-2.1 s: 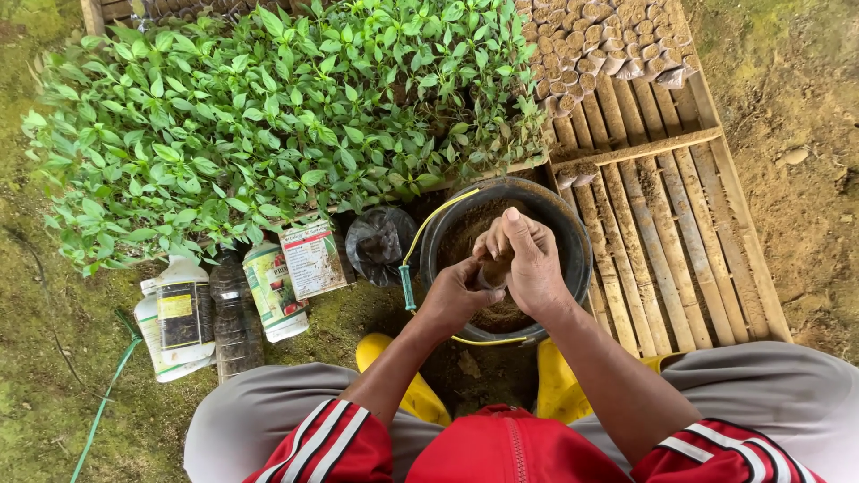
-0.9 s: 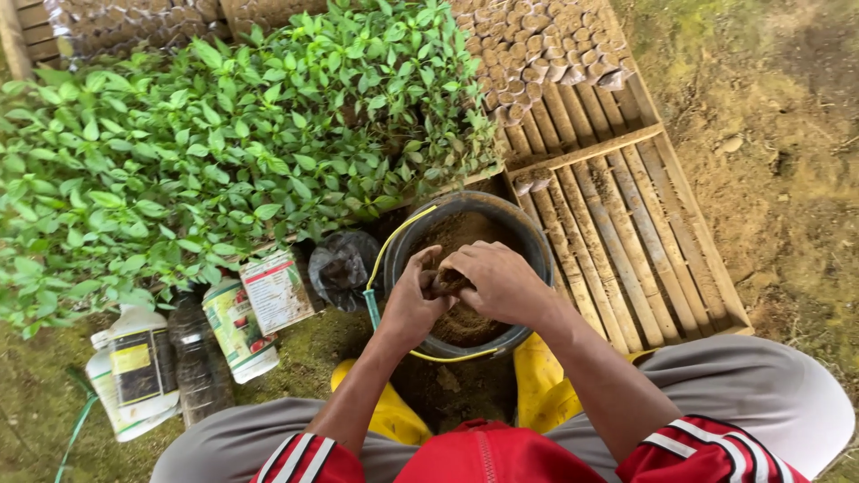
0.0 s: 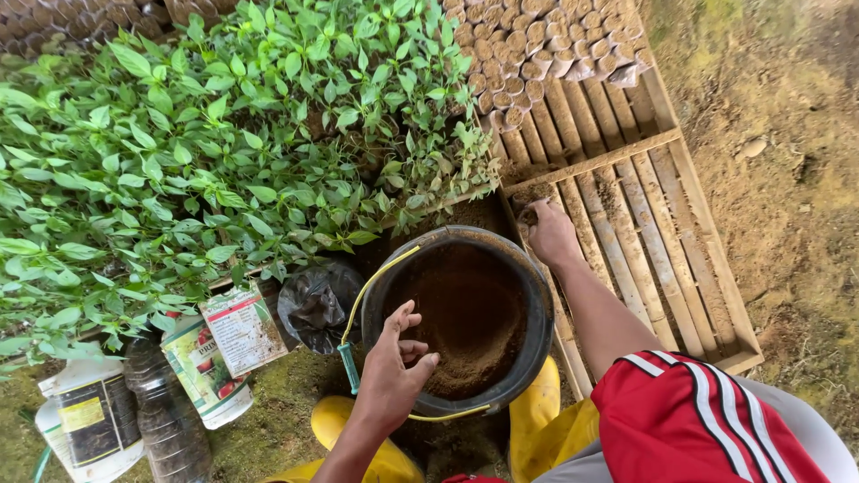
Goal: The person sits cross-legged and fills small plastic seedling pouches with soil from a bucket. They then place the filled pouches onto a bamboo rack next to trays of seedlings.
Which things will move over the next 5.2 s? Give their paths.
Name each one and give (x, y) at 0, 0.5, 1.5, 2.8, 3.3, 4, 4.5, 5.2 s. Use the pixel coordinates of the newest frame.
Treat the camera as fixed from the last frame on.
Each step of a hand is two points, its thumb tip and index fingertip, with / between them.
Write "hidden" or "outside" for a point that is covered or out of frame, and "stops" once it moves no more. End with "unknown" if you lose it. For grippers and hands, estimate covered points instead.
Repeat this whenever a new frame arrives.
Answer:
left hand: (433, 362)/(412, 307) (438, 354)/(417, 303) (330, 322)/(322, 326) (423, 376)/(423, 353) (440, 385)/(437, 363) (435, 384)/(442, 370) (436, 397)/(444, 360) (430, 394)/(430, 347)
right hand: (538, 228)/(531, 211) (523, 221)/(538, 206) (601, 335)/(589, 306) (468, 376)/(468, 385) (460, 388)/(465, 392) (468, 378)/(469, 384) (468, 375)/(470, 382) (475, 372)/(469, 367)

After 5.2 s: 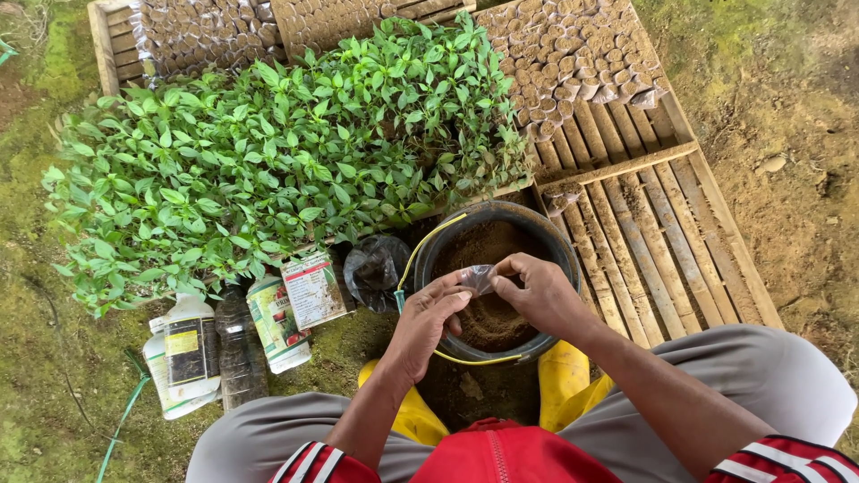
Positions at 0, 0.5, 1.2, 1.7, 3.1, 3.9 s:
small plastic seedling pouch: (476, 279) (447, 277) (465, 287) (470, 287) (464, 283) (461, 282)
left hand: (463, 294)/(465, 268) (455, 305)/(451, 277) (466, 307)/(469, 289) (472, 311)/(475, 294) (482, 296)/(479, 280) (471, 290)/(472, 273)
right hand: (500, 282)/(495, 281) (461, 292)/(464, 259) (494, 228)/(483, 245) (476, 239)/(477, 273) (467, 298)/(459, 279) (493, 291)/(499, 267)

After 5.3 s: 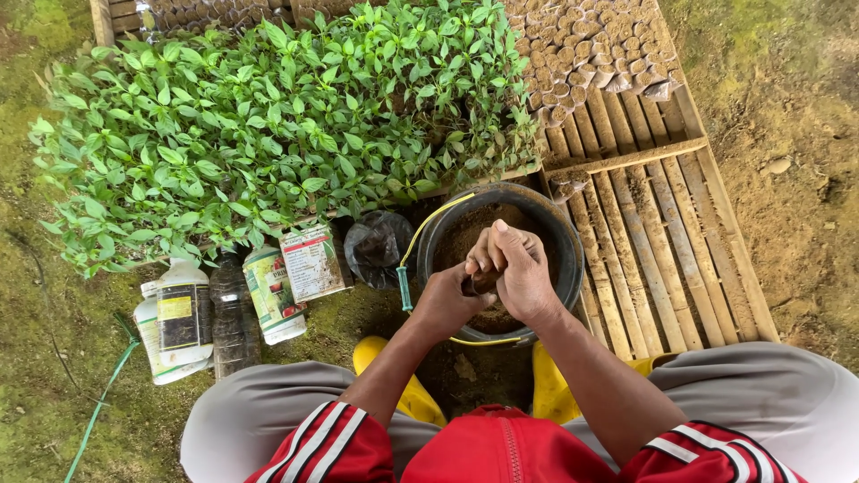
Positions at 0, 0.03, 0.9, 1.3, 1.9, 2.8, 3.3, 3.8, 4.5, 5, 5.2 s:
small plastic seedling pouch: (479, 282) (479, 282) (472, 273) (520, 230) (605, 190) (599, 188) (590, 186) stops
left hand: (488, 294)/(485, 270) (488, 294)/(486, 271) (479, 287)/(475, 247) (473, 280)/(463, 233) (465, 275)/(438, 232) (468, 274)/(439, 231) (458, 265)/(425, 229) (466, 330)/(439, 292) (378, 281)/(380, 279) (384, 266)/(380, 264) (378, 257)/(369, 253)
right hand: (500, 220)/(506, 268) (500, 220)/(505, 268) (497, 292)/(475, 254) (526, 234)/(514, 222) (607, 183)/(604, 187) (600, 184)/(614, 163) (623, 183)/(631, 168) (672, 197)/(658, 180) (611, 259)/(589, 235) (650, 227)/(641, 197) (656, 222)/(650, 193)

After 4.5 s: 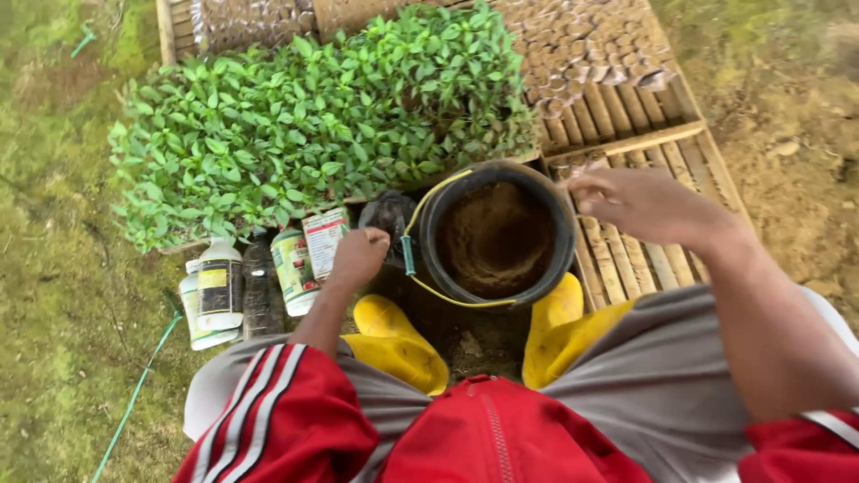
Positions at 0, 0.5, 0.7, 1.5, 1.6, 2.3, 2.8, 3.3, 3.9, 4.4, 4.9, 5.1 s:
small plastic seedling pouch: hidden hidden hidden hidden (378, 225) (456, 262) (467, 253) (471, 244) (468, 231) (474, 240) stops
left hand: (383, 245)/(387, 245) (394, 240)/(391, 239) (389, 232)/(382, 230) (379, 225)/(375, 229) (377, 227)/(376, 228) (446, 249)/(455, 253) (453, 247)/(463, 251) (458, 252)/(462, 254) (456, 242)/(460, 225) (467, 250)/(467, 249) (463, 243)/(464, 252) (468, 243)/(466, 242)
right hand: (579, 202)/(565, 187) (623, 179)/(620, 157) (636, 180)/(634, 157) (628, 197)/(629, 176) (625, 195)/(622, 173) (522, 247)/(522, 239) (476, 252)/(476, 256) (488, 238)/(481, 248) (481, 228)/(482, 230) (488, 233)/(482, 240) (472, 242)/(475, 237) (482, 234)/(480, 240)

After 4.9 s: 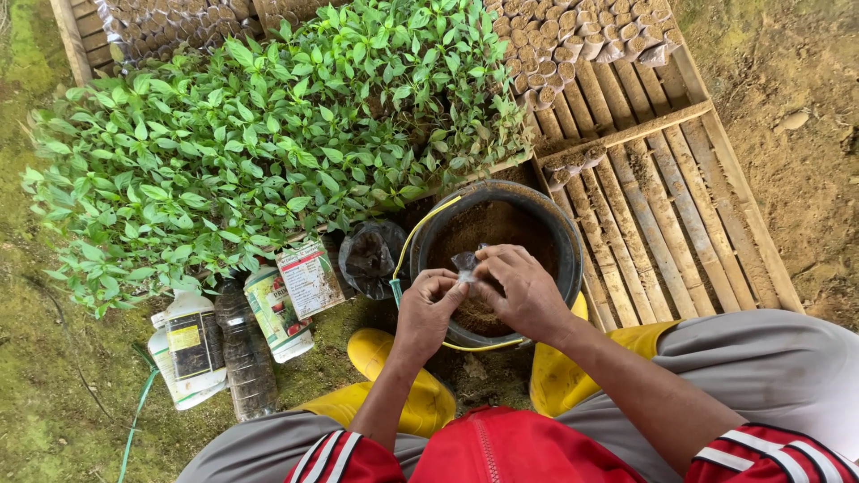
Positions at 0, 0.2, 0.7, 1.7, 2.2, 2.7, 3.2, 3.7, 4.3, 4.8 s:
small plastic seedling pouch: (467, 278) (470, 278) (474, 275) (464, 277) (465, 278) (473, 281) (477, 277) (476, 276) (450, 277) (459, 282)
left hand: (465, 282)/(467, 289) (472, 284)/(469, 279) (469, 283)/(469, 285) (455, 275)/(464, 276) (453, 273)/(462, 273) (461, 282)/(469, 280) (462, 286)/(466, 270) (460, 284)/(466, 264) (460, 295)/(455, 274) (469, 303)/(466, 282)
right hand: (476, 286)/(478, 277) (486, 273)/(485, 279) (496, 273)/(485, 280) (477, 288)/(481, 291) (476, 282)/(480, 291) (487, 273)/(481, 280) (489, 265)/(487, 278) (493, 263)/(488, 277) (497, 227)/(506, 212) (496, 221)/(492, 231)

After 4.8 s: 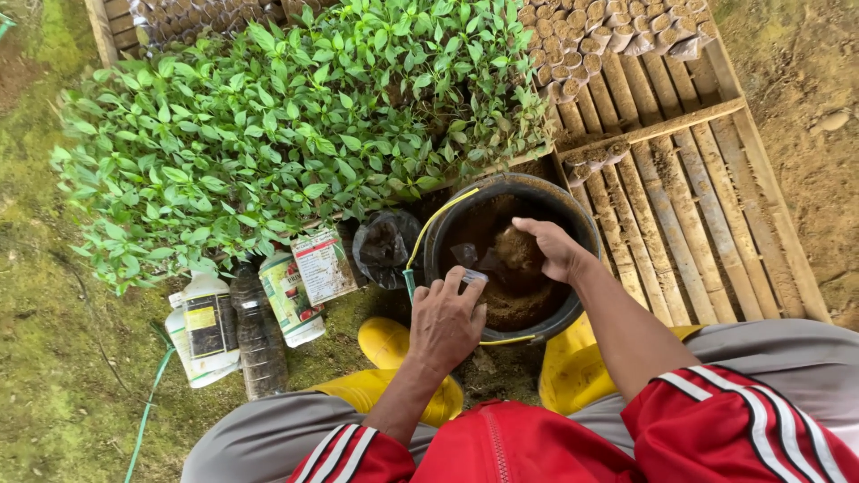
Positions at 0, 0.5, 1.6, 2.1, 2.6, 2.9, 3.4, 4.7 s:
small plastic seedling pouch: (472, 278) (473, 280) (473, 276) (452, 279) (463, 280) (473, 282) (463, 274) (474, 287)
left hand: (482, 299)/(479, 278) (480, 300)/(482, 280) (475, 293)/(477, 278) (465, 294)/(451, 258) (485, 292)/(480, 266) (492, 297)/(487, 266) (485, 289)/(477, 263) (486, 297)/(481, 272)
right hand: (511, 218)/(507, 229) (488, 218)/(483, 249) (500, 276)/(475, 241) (481, 284)/(460, 265) (475, 296)/(452, 275) (502, 286)/(455, 272) (512, 256)/(489, 246) (481, 221)/(483, 271)

